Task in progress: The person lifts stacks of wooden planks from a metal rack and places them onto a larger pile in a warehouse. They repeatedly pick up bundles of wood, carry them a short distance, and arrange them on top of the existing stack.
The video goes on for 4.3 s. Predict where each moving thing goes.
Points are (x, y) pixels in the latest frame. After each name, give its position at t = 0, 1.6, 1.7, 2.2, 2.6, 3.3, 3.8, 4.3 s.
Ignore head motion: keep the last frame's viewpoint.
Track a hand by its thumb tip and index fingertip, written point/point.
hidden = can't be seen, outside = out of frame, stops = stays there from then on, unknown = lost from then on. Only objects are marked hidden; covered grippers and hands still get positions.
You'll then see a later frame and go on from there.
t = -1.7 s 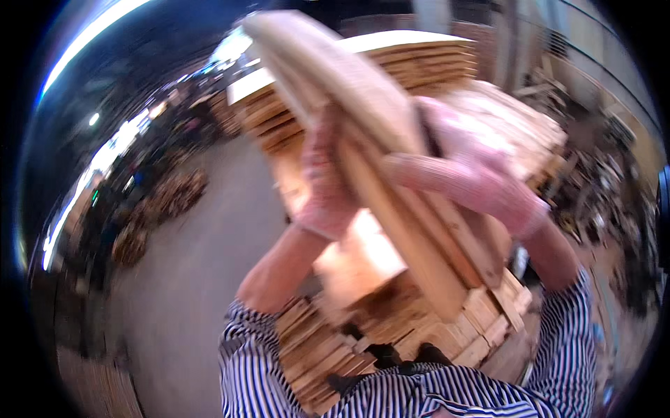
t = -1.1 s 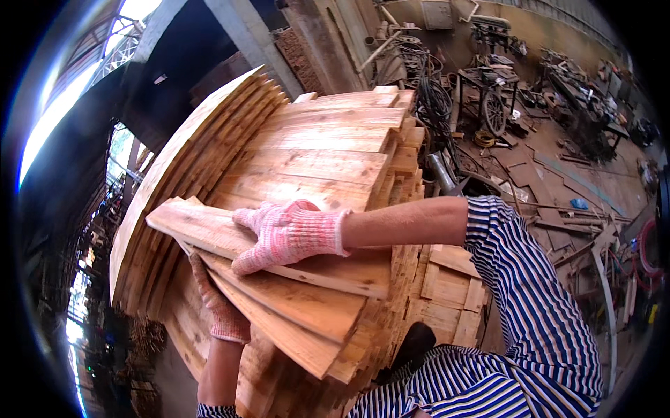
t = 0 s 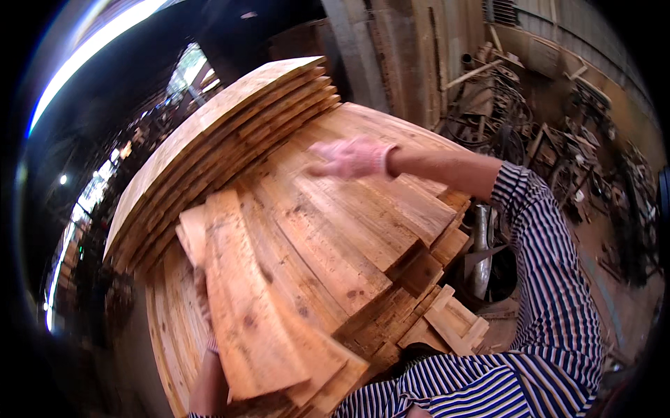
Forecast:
bundle of wooden planks: (251, 303) (190, 274) (187, 257) (188, 248) (187, 251) (218, 323) (200, 343) (188, 356)
knotty wooden plank: (243, 298) (308, 140) (298, 144) (301, 150) (301, 150) (293, 152) stops
orange-brown wooden plank: hidden (201, 271) (196, 257) (199, 248) (200, 255) (193, 232) stops
left hand: (195, 267)/(227, 245) (179, 316)/(160, 270) (175, 294)/(161, 253) (176, 282)/(169, 243) (174, 279)/(169, 242) (238, 354)/(203, 293) (231, 365)/(189, 367) outside
right hand: (310, 175)/(317, 153) (345, 136)/(313, 115) (329, 138)/(296, 121) (311, 147)/(298, 141) (316, 157)/(301, 144) (294, 305)/(251, 276) (284, 305)/(245, 281) (279, 394)/(261, 381)

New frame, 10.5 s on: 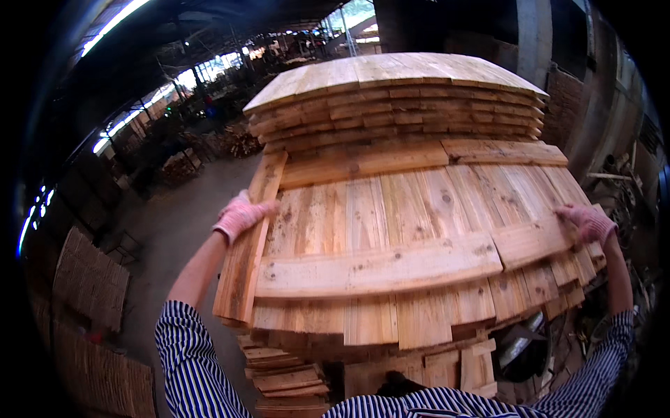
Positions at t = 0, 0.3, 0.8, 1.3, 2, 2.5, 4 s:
reddish wooden plank: (251, 232) (251, 252) stops
bundle of wooden planks: hidden hidden (277, 381) (277, 381) (273, 374) (272, 383) (164, 316)
left hand: (279, 205)/(250, 194) (194, 246)/(190, 247) outside outside (298, 377)/(300, 378) (285, 392)/(292, 387) (169, 363)/(177, 345)
right hand: (576, 253)/(560, 211) (559, 272)/(563, 221) (354, 404)/(350, 384) (318, 396)/(324, 392) (312, 361)/(313, 354) (285, 388)/(289, 382) (211, 393)/(219, 324)

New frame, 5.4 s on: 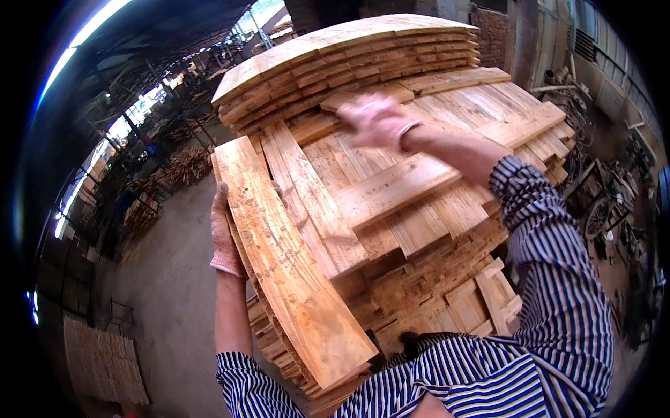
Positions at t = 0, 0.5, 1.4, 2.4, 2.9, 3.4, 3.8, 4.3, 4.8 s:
reddish wooden plank: (261, 252) (261, 252) (261, 252) (263, 210) (260, 216) (495, 140) stops
bundle of wooden planks: (285, 261) (287, 264) (321, 225) (420, 168) (422, 153) (372, 195) (372, 195) hidden hidden
wide wooden plank: hidden (345, 183) hidden (339, 198) (339, 198) hidden hidden hidden hidden
left hand: (221, 181)/(267, 182) (227, 176)/(265, 175) (251, 147)/(276, 152) (248, 173)/(256, 179) (253, 160)/(240, 160) (370, 259)/(346, 223) (364, 333)/(326, 328) (389, 390)/(389, 397) (375, 371)/(377, 372)
right hand: (353, 143)/(347, 111) (296, 161)/(316, 149) (301, 151)/(323, 143) (388, 136)/(393, 128) (391, 130)/(389, 121) (427, 234)/(415, 205) (406, 318)/(381, 306) (378, 364)/(378, 355) (362, 360)/(354, 349)

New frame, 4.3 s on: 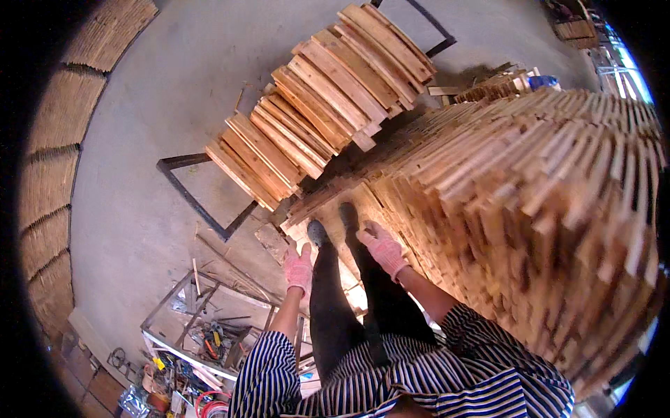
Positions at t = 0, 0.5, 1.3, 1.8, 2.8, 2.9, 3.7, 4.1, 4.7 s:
bundle of wooden planks: (288, 141) (288, 141) (289, 145) (319, 187) (624, 302) (619, 302) (599, 342) (598, 332) (585, 371)
tan wooden plank: hidden hidden hidden hidden (597, 381) (591, 380) hidden hidden (599, 327)
tan wooden plank: hidden hidden hidden hidden hidden hidden (600, 364) (593, 349) (588, 353)
left hand: (309, 243)/(294, 238) (310, 187)/(307, 187) (301, 182)/(299, 185) (293, 203)/(317, 196) unknown
right hand: (360, 234)/(367, 223) (326, 170)/(336, 156) (303, 178)/(315, 162) (346, 229)/(335, 225) unknown

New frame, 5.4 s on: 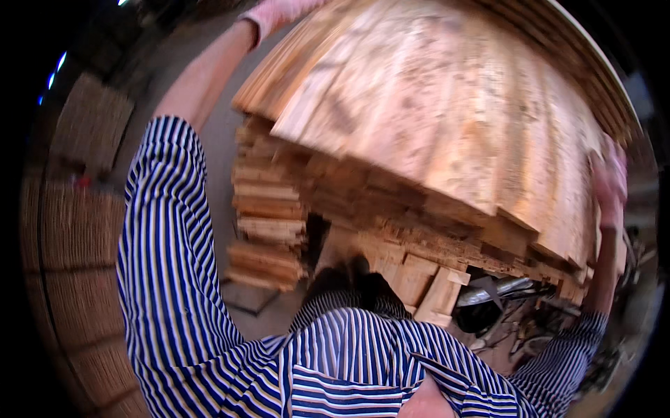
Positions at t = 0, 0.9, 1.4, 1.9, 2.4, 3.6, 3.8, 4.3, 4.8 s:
bundle of wooden planks: (591, 188) hidden hidden hidden hidden hidden hidden (589, 155) (589, 155)
bundle of wooden planks: (260, 251) (260, 251) (260, 251) (265, 245) (275, 262) (188, 222) (185, 184) (302, 88) (513, 125)
tan wooden plank: hidden hidden hidden hidden hidden hidden hidden (538, 122) (593, 166)
left hand: (316, 3)/outside (290, 297)/(302, 303) (291, 280)/(298, 272) (283, 258)/(288, 256) (281, 272)/(288, 269) (204, 262)/(212, 244) (192, 232)/(205, 206) outside (558, 64)/(562, 83)
right hand: (598, 158)/(606, 143) (314, 260)/(318, 261) (295, 260)/(296, 247) (286, 248)/(293, 246) (281, 262)/(289, 266) (224, 257)/(213, 198) (235, 244)/(225, 164) (547, 100)/(523, 62) (589, 152)/(599, 143)

